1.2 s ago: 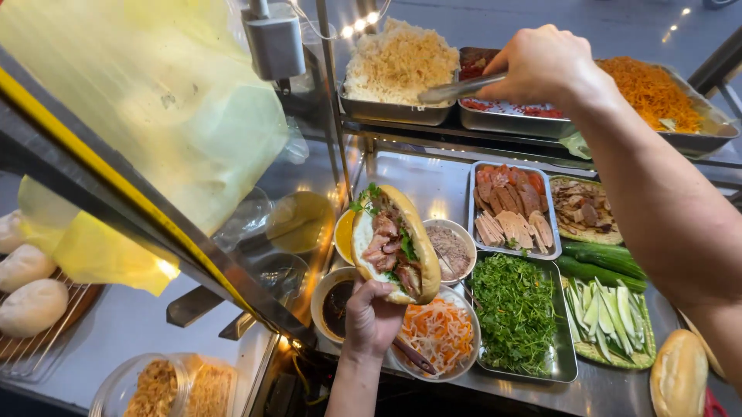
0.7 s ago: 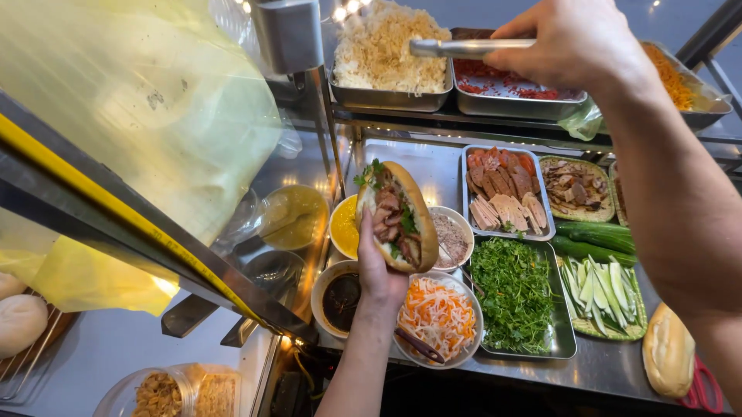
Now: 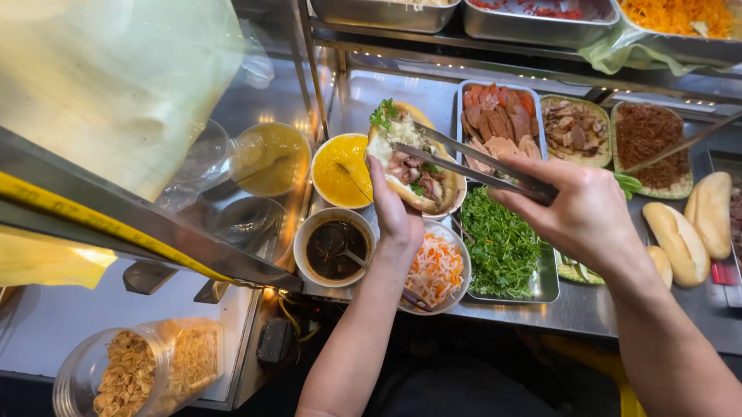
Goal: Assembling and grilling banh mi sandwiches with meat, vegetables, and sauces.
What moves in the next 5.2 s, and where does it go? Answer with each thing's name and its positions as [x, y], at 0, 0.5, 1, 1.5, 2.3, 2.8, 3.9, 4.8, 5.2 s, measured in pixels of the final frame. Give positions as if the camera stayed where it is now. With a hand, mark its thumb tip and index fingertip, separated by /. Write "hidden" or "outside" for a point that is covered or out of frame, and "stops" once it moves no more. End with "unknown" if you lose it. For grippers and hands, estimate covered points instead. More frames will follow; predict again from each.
banh mi sandwich: [412, 159] [433, 184] [443, 200] [432, 262] [335, 310] [345, 300] [404, 297] [395, 302] [344, 355]
metal tongs: [478, 162] [515, 204] [565, 226] [567, 296] [501, 284] [485, 276] [493, 335] [551, 263] [528, 271]
portion of shredded chicken: [406, 131] [436, 176] [445, 203] [433, 262] [335, 312] [343, 304] hidden hidden hidden
portion of pickled carrot and daikon: hidden hidden hidden hidden hidden hidden [409, 321] [389, 305] [342, 363]
left hand: [369, 160]/[390, 140] [394, 186]/[411, 166] [445, 228]/[428, 188] [455, 320]/[414, 259] [349, 371]/[307, 310] [334, 325]/[326, 290] [357, 325]/[379, 274] [356, 344]/[361, 292] outside/[323, 356]
right hand: [502, 196]/[505, 158] [540, 242]/[544, 202] [599, 271]/[593, 225] [601, 320]/[579, 279] [526, 306]/[514, 277] [508, 295]/[499, 269] [525, 360]/[515, 317] [559, 301]/[569, 269] [494, 302]/[498, 269]

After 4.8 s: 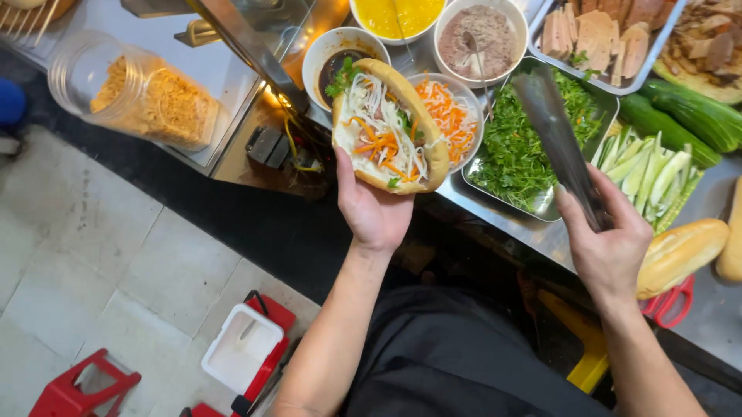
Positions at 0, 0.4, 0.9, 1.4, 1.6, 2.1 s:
banh mi sandwich: [387, 129] [323, 157] [288, 163] [302, 160] [315, 134] [312, 57]
metal tongs: [565, 151] [541, 171] stops
sauce ladle with brown handle: [380, 119] [380, 119] [358, 79] [388, 60] [407, 48] [489, 96]
portion of pickled carrot and daikon: [380, 130] [319, 163] [284, 168] [298, 163] [310, 137] [292, 21]
left hand: [333, 142]/[361, 113] [324, 225]/[306, 154] [282, 223]/[277, 160] [287, 218]/[292, 157] [296, 188]/[309, 130] [302, 116]/[300, 42]
right hand: [553, 196]/[582, 168] [492, 191]/[511, 159] [390, 94]/[390, 77] [448, 65]/[447, 56] [495, 57]/[491, 42] [656, 139]/[640, 112]

